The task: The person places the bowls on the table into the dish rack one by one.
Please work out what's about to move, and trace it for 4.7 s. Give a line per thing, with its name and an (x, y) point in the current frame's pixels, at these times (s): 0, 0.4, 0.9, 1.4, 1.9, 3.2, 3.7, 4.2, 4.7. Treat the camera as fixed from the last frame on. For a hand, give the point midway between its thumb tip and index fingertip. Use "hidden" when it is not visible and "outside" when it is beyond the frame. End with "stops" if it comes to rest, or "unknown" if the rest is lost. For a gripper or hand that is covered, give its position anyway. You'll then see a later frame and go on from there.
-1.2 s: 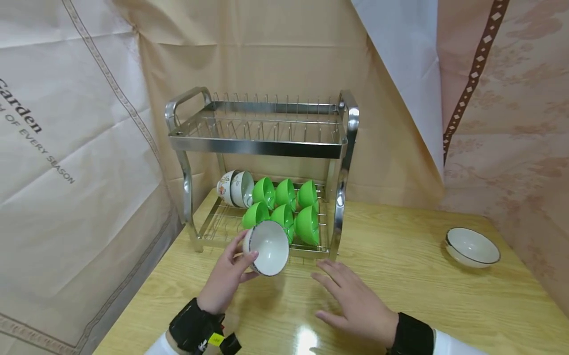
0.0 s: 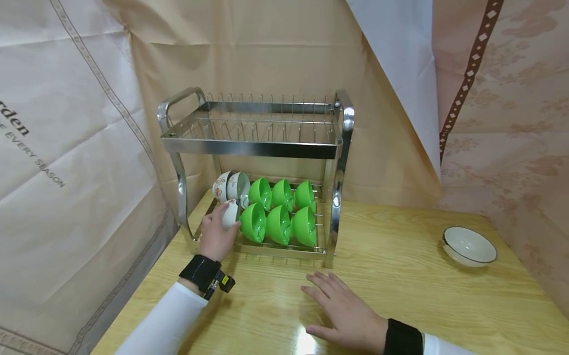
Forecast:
white patterned bowl with dark rim: (469, 248) (469, 248) (469, 248) (469, 248) (469, 248) (469, 248) (468, 245) (470, 246) (450, 255)
left hand: (234, 214) (230, 211) (230, 212) (227, 211) (233, 209) (322, 289) (315, 289) (311, 289) (314, 283)
right hand: (305, 306) (309, 308) (311, 309) (312, 310) (317, 312) (403, 282) (458, 259) (466, 260) (445, 273)

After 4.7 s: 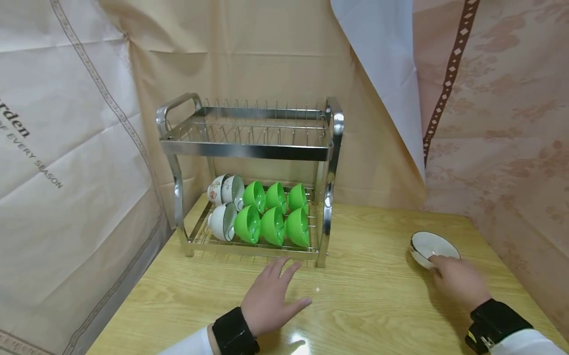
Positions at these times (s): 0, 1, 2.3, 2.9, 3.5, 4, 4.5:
white patterned bowl with dark rim: (434, 250) (340, 287) (225, 230) (199, 216) (206, 211) (210, 214) (213, 213)
left hand: (307, 280) (327, 268) (216, 233) (206, 222) (214, 214) (216, 212) (210, 208)
right hand: (429, 269) (348, 321) (355, 279) (356, 281) stops

